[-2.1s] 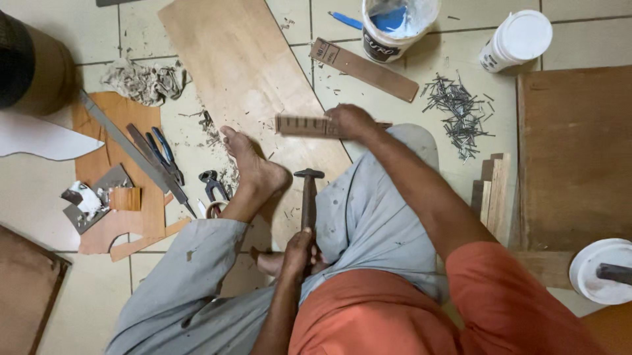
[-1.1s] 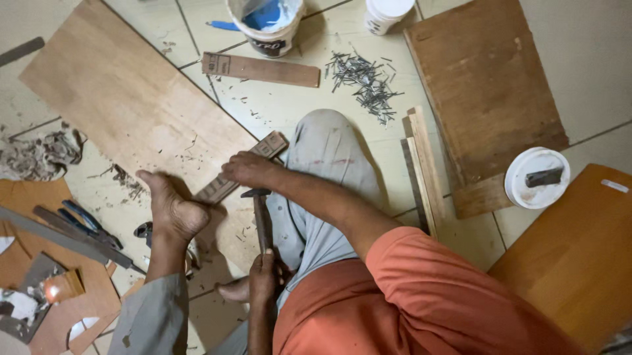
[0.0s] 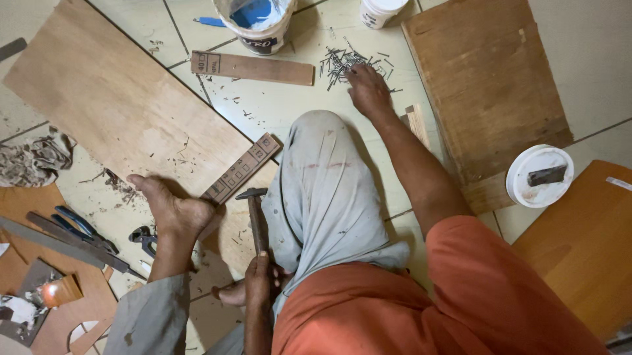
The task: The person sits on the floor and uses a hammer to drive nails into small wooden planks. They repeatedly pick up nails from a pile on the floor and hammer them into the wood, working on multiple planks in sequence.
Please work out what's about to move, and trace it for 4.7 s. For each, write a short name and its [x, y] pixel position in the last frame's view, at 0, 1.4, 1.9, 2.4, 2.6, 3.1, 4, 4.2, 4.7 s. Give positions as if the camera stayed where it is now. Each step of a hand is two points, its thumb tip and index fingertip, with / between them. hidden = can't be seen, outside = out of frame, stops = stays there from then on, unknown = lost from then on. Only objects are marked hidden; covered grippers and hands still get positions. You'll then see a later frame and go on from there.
hammer with wooden handle: [259, 225] [260, 221] [259, 219] [257, 216] [259, 216] [255, 216] [242, 205] [243, 207] [239, 211]
small metal nail: hidden hidden hidden hidden [243, 146] [250, 146] [256, 149] [254, 148] [266, 159]
left hand: [262, 252]/[273, 264] [265, 245]/[276, 256] [267, 239]/[279, 246] [266, 238]/[278, 246] [267, 239]/[279, 246] [265, 241]/[276, 249] [259, 233]/[257, 238] stops
right hand: [348, 88]/[345, 76] [319, 79]/[320, 73] [269, 130]/[271, 124] [244, 136]/[246, 136] [240, 145]/[232, 138] [244, 143]/[244, 140] [246, 148]/[247, 143] [246, 143]/[245, 140] [270, 154]/[263, 143]

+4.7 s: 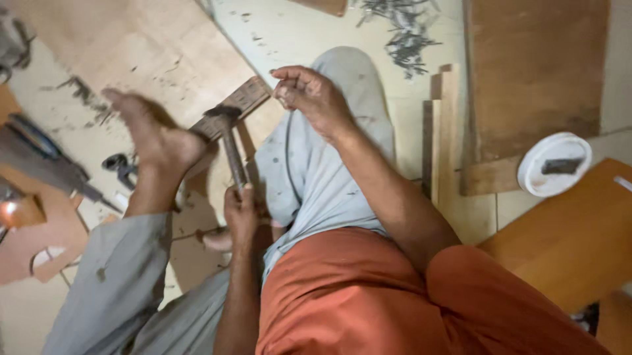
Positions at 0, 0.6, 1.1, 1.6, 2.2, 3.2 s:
right hand: [281, 90]/[274, 75] [387, 32]/[393, 16] [397, 46]/[396, 40] [392, 40]/[392, 29] [390, 39]/[387, 35] [415, 24]/[414, 26]

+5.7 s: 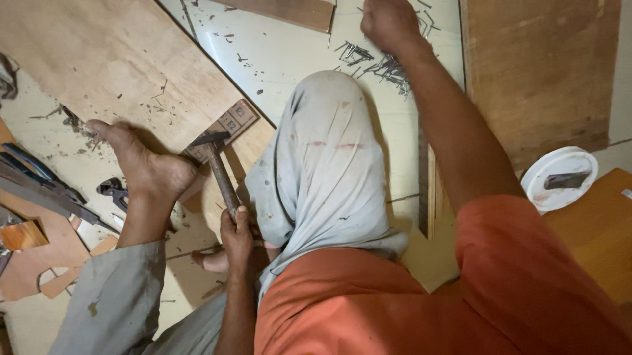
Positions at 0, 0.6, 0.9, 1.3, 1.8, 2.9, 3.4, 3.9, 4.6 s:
hammer with wooden handle: [221, 177] [222, 176] [221, 176] [224, 172] [222, 167] [226, 163] [233, 154] [229, 151] [222, 161]
small metal nail: hidden hidden hidden [332, 6] [239, 101] [238, 108] [238, 110] [236, 109] hidden
left hand: [241, 205]/[244, 211] [241, 203]/[244, 208] [242, 202]/[245, 207] [245, 199]/[246, 203] [240, 194]/[246, 197] [246, 192]/[233, 185] [248, 185]/[233, 174] [245, 185]/[231, 174] [239, 189]/[230, 180]

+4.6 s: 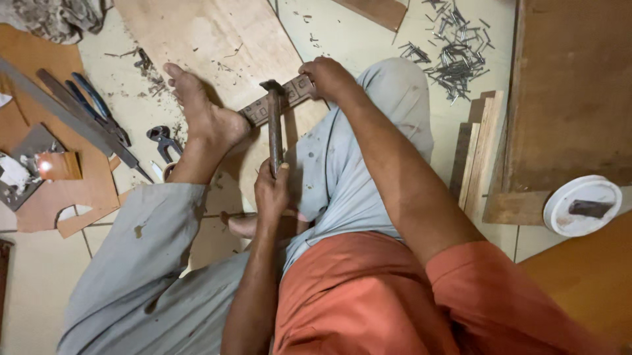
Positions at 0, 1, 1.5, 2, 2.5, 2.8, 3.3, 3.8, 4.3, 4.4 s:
hammer with wooden handle: [275, 130] [264, 114] [273, 115] [265, 115] [266, 113] [276, 106] [259, 118] [265, 111] [293, 106] [296, 105]
left hand: [286, 159]/[276, 150] [277, 159]/[262, 144] [284, 170]/[273, 155] [279, 169]/[268, 154] [277, 160]/[274, 152] [282, 159]/[276, 148] [275, 161]/[261, 146] [275, 157]/[270, 150] [294, 150]/[287, 144] [296, 147]/[288, 139]
right hand: [310, 97]/[294, 71] [308, 89]/[292, 70] [306, 89]/[291, 72] [307, 90]/[293, 70] [307, 90]/[293, 71] [310, 99]/[295, 73] [305, 95]/[294, 73] [314, 87]/[303, 68] [324, 86]/[314, 74] [324, 86]/[314, 75]

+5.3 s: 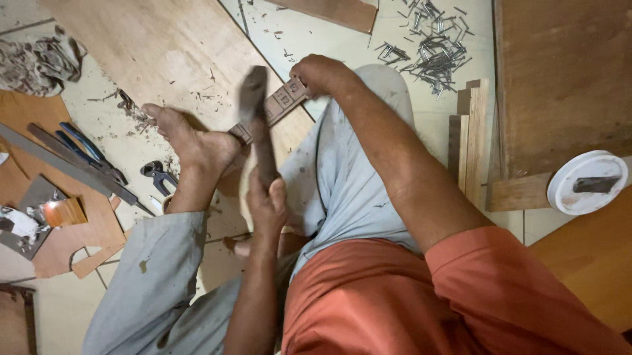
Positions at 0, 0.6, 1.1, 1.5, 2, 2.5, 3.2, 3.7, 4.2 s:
hammer with wooden handle: [261, 138] [278, 125] [273, 116] [244, 121] [263, 121] [273, 126] [262, 132] [269, 132] [233, 145]
left hand: [277, 174]/[264, 159] [280, 157]/[271, 152] [274, 154]/[267, 149] [263, 166]/[257, 158] [271, 165]/[262, 156] [278, 164]/[270, 159] [272, 165]/[278, 170] [278, 170]/[266, 156] [268, 179]/[262, 171]
right hand: [308, 97]/[294, 86] [307, 96]/[294, 86] [305, 95]/[293, 87] [304, 97]/[292, 86] [300, 98]/[292, 87] [303, 95]/[293, 85] [304, 95]/[292, 79] [305, 50]/[292, 43] [300, 33]/[293, 20]

